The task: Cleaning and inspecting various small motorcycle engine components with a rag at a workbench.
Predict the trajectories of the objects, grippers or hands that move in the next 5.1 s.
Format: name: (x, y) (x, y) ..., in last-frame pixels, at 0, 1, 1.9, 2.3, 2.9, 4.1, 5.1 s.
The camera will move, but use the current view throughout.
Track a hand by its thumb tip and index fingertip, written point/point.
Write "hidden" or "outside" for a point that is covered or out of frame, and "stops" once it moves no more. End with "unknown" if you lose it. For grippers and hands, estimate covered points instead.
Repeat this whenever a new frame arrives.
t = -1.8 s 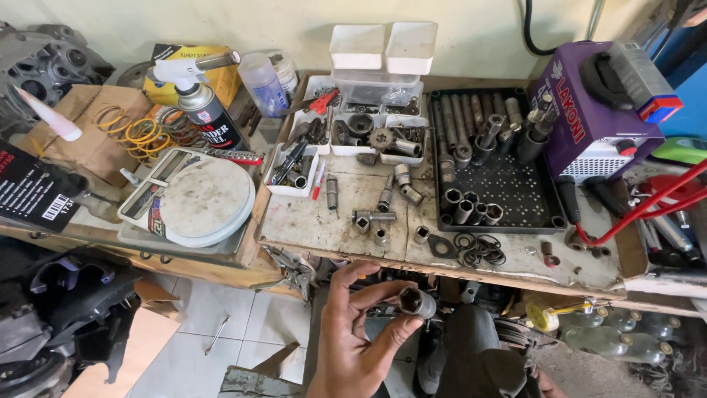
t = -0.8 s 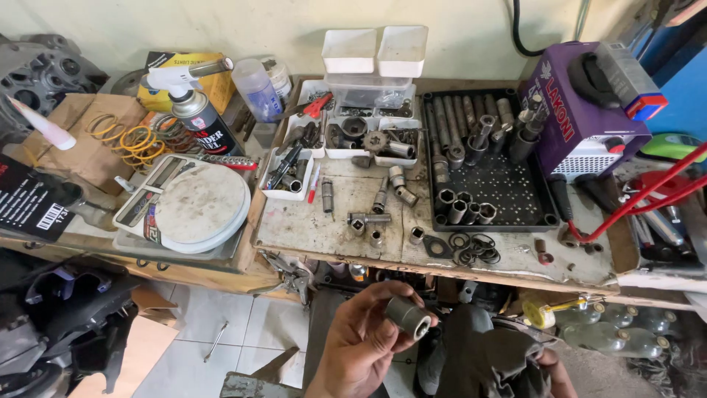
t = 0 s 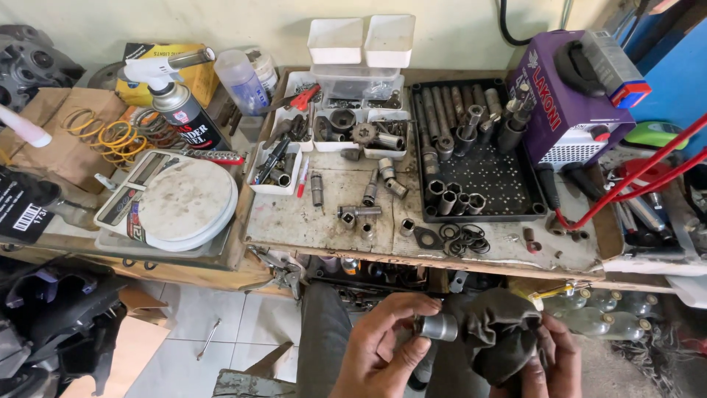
dark grey rag: (499, 334) (431, 355) (438, 322) (443, 321) (463, 360) (463, 359) (449, 375)
short wide steel socket: (437, 326) (457, 331) (429, 350) (450, 353) hidden hidden (462, 360)
left hand: (429, 341)/(435, 313) (461, 348)/(449, 316) (437, 375)/(440, 349) (448, 369)/(458, 342) (444, 376)/(449, 325) (451, 345)/(450, 371) (472, 388)/(455, 354)
right hand: (530, 351)/(541, 321) (461, 360)/(459, 331) (451, 375)/(449, 332) (468, 365)/(459, 341) (465, 386)/(468, 361) (469, 367)/(466, 354) (485, 367)/(475, 368)

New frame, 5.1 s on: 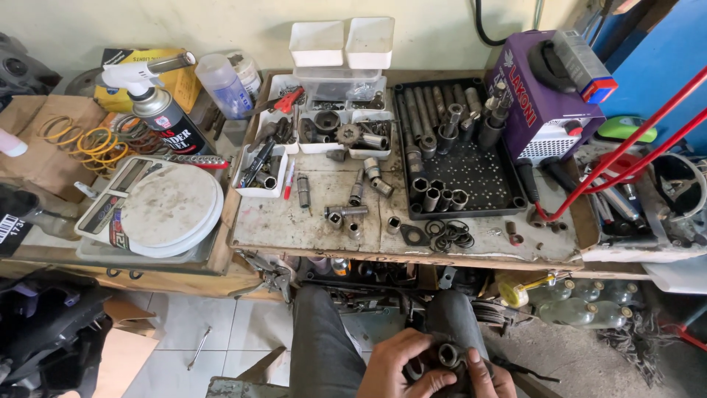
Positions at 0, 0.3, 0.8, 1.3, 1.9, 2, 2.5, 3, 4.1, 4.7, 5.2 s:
dark grey rag: (436, 370) (436, 371) (484, 363) (441, 347) (472, 356) (452, 358) (454, 361) (433, 357) (391, 342) (372, 350) (373, 373)
short wide steel socket: (449, 355) (453, 356) (410, 327) hidden hidden hidden (425, 340) (438, 338) (486, 309) (484, 149) (446, 155)
left hand: (457, 379)/(440, 348) (461, 380)/(443, 331) (423, 341)/(425, 336) (433, 352)/(436, 368) (435, 344)/(437, 369) (437, 343)/(434, 375) (408, 327)/(421, 335) (443, 346)/(437, 324) (415, 331)/(410, 344) (390, 337)/(388, 344) (371, 331)/(377, 353)
right hand: (472, 362)/(463, 363) (474, 364)/(465, 363) (497, 357)/(490, 340) (450, 376)/(453, 358) (476, 366)/(479, 327) (445, 374)/(453, 338) (487, 342)/(464, 336) (451, 355)/(436, 335) (457, 305)/(461, 284) (477, 162)/(482, 143) (448, 172)/(455, 150)

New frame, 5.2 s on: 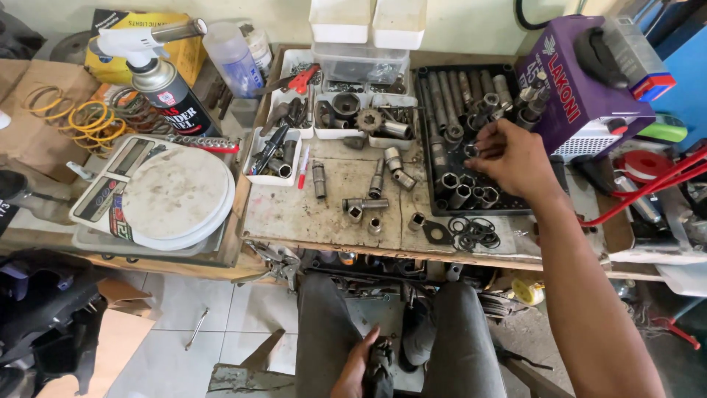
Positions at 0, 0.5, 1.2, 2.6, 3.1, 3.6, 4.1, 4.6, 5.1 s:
dark grey rag: (380, 367) (379, 365) (424, 348) (450, 337) (457, 336) (456, 340) (456, 348) (437, 338) (445, 351)
short wide steel socket: (472, 150) (454, 154) stops
left hand: (378, 325)/(385, 347) (372, 324)/(386, 345) (406, 320)/(429, 311) (426, 356)/(435, 332) (453, 371)/(464, 358) (461, 378)/(469, 360) (465, 377)/(468, 356) (406, 323)/(422, 319) (418, 337)/(434, 352)
right hand: (473, 168)/(482, 145) (462, 167)/(468, 144) (432, 381)/(434, 325) (461, 353)/(460, 323) (478, 349)/(470, 348) (473, 344)/(464, 340) (474, 349)/(463, 345) (443, 367)/(450, 352) (448, 377)/(449, 356)

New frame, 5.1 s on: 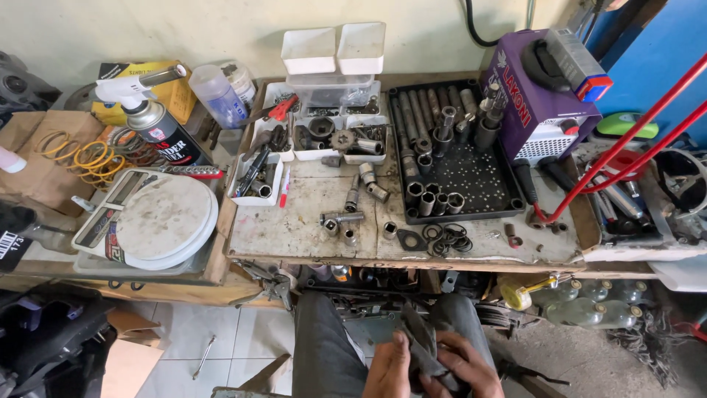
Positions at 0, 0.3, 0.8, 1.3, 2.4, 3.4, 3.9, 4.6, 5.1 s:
dark grey rag: (426, 352) (443, 350) (444, 340) (423, 336) (434, 357) (431, 355) (433, 361) (432, 364) (435, 368)
long slim steel socket: hidden (410, 359) (433, 335) (431, 337) (428, 334) (420, 334) (422, 338) (424, 342) hidden
left hand: (398, 337)/(418, 354) (380, 334)/(412, 349) (419, 339)/(431, 331) (411, 339)/(417, 314) (405, 351)/(427, 329) (420, 344)/(422, 329) (421, 345)/(423, 329) (419, 351)/(419, 334) (424, 358)/(416, 357)
right hand: (430, 377)/(431, 357) (439, 370)/(443, 343) (449, 332)/(447, 319) (439, 340)/(428, 342) (443, 348)/(438, 326) (438, 354)/(434, 333) (439, 355)/(435, 335) (429, 365)/(429, 340) (423, 376)/(425, 350)

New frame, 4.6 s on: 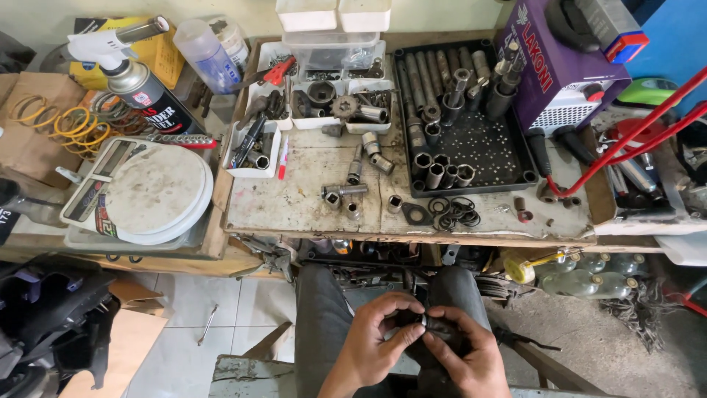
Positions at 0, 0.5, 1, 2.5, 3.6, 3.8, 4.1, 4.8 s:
dark grey rag: (433, 343) (437, 346) (434, 350) (422, 340) (427, 358) (430, 365) (424, 365) (426, 360)
long slim steel socket: (425, 321) hidden hidden hidden (406, 311) stops
left hand: (421, 331)/(421, 314) (426, 337)/(418, 335) (420, 351)/(415, 345) (416, 339)/(414, 315) (393, 306)/(411, 298) (398, 309)/(413, 298) (388, 305)/(403, 293) (387, 312)/(396, 293)
right hand: (429, 342)/(430, 317) (423, 353)/(426, 328) (426, 366)/(432, 309) (439, 337)/(430, 318) (428, 349)/(434, 335) (434, 347)/(438, 316) (427, 349)/(430, 326) (435, 346)/(434, 322)

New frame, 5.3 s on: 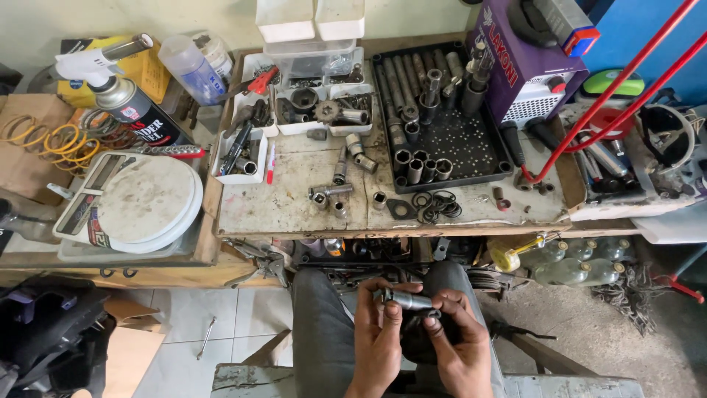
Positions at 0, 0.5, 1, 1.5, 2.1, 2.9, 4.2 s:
dark grey rag: (418, 337) (424, 359) (427, 365) (398, 350) (362, 339) (398, 304) (470, 299)
long slim steel socket: (404, 300) (397, 297) (419, 295) (488, 195) (458, 161) (453, 170) (453, 170)
small chrome socket: (379, 200) (379, 200) (379, 200) (379, 200) (379, 200) (379, 200) (404, 248)
left hand: (396, 305)/(394, 287) (382, 297)/(398, 278) (422, 316)/(415, 284) (410, 317)/(413, 308) (373, 299)/(372, 294) (365, 280)/(395, 261) (403, 262)/(404, 236)
right hand: (426, 323)/(426, 311) (429, 324)/(412, 317) (422, 312)/(419, 294) (486, 203)/(493, 192) (462, 175)/(460, 158) (408, 334)/(406, 294) (512, 328)/(504, 308)

